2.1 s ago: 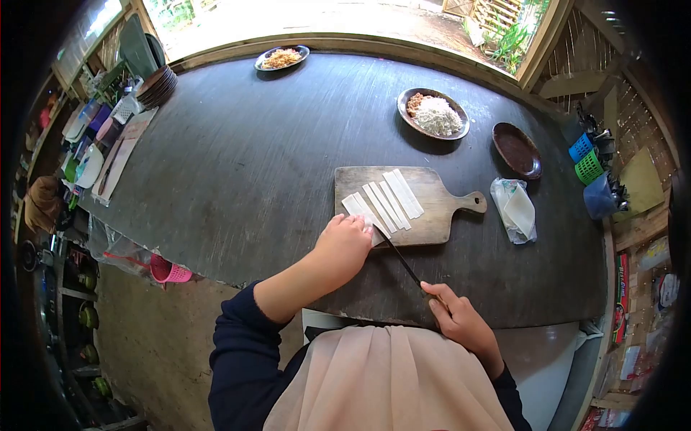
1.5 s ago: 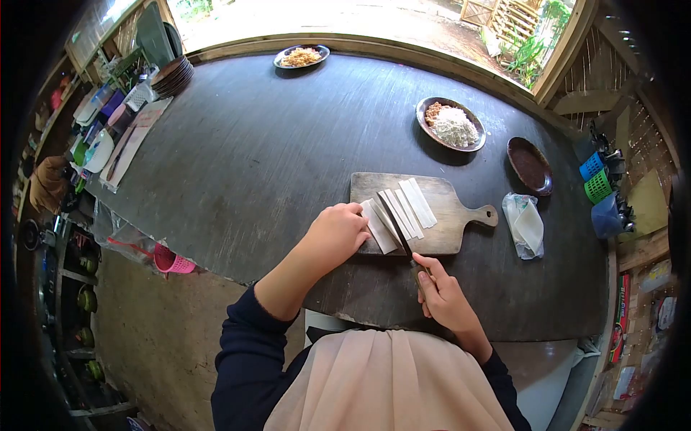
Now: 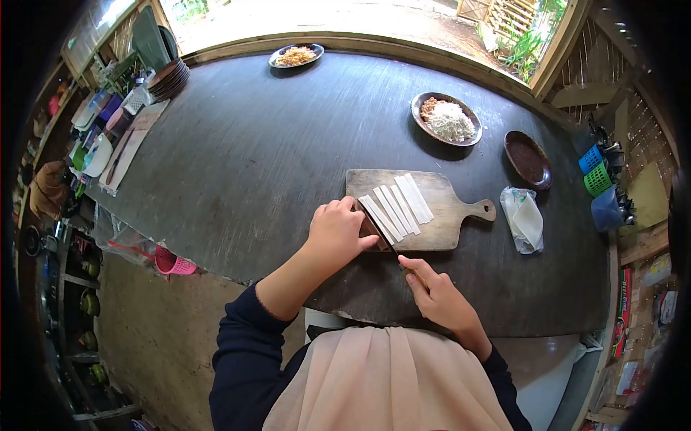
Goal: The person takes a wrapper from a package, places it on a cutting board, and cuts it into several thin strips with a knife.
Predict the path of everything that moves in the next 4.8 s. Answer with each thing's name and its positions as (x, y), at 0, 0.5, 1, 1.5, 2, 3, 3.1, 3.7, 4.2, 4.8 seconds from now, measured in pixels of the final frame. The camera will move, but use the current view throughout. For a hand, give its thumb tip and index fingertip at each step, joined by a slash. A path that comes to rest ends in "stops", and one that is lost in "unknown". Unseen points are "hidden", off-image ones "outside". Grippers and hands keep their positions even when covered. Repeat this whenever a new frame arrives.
kitchen knife: (391, 247) (391, 245) (392, 245) (394, 250) (398, 257) (402, 264) (401, 265) (420, 295) (420, 295) (398, 243)
left hand: (371, 240)/(358, 221) (372, 241)/(357, 222) (371, 241)/(358, 222) (372, 241)/(357, 222) (372, 240)/(358, 220) (379, 260)/(374, 239) (378, 261)/(374, 238) (378, 258)/(374, 238) (377, 250)/(373, 239) (373, 243)/(371, 239)
right hand: (410, 279)/(403, 260) (410, 279)/(404, 259) (412, 276)/(405, 258) (415, 282)/(408, 263) (419, 291)/(412, 271) (421, 296)/(414, 276) (422, 298)/(415, 278) (439, 327)/(432, 308) (436, 323)/(430, 305) (415, 268)/(409, 249)

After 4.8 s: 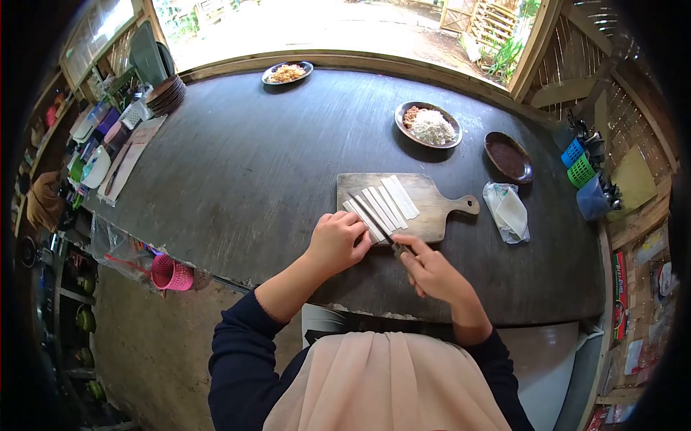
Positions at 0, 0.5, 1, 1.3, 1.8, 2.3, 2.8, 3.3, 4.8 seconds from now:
kitchen knife: (387, 235) (425, 189) (392, 171) (383, 173) (378, 179) (375, 179) (375, 179) (393, 170) (429, 215)
bunch of white wrapper strips: (382, 208) (385, 207) (380, 204) (375, 207) (369, 209) (366, 209) (359, 203) (361, 181) (353, 185)
left hand: (364, 237)/(362, 234) (361, 232)/(366, 226) (359, 216)/(360, 207) (356, 214)/(356, 205) (362, 215)/(364, 205) (366, 214)/(368, 204) (363, 219)/(354, 199) (352, 190)/(355, 176) (386, 228)/(398, 219)
right hand: (404, 256)/(398, 241) (417, 201)/(426, 194) (399, 199)/(407, 195) (391, 202)/(398, 201) (381, 203)/(384, 205) (377, 201)/(376, 203) (376, 200)/(371, 200) (394, 190)/(390, 193) (434, 228)/(426, 196)

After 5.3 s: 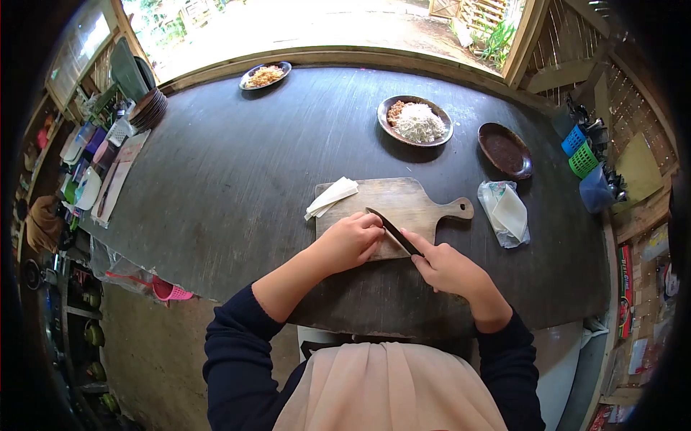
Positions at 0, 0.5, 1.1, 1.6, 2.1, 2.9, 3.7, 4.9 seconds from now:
kitchen knife: (405, 242) (398, 239) (400, 244) (401, 244) (400, 242) (397, 235) stops
right hand: (417, 261)/(405, 229) (414, 280)/(407, 241) (425, 293)/(414, 248) (430, 292)/(415, 249) (424, 282)/(412, 244) (420, 269)/(404, 233) (414, 276)/(401, 241) (420, 276)/(404, 242)

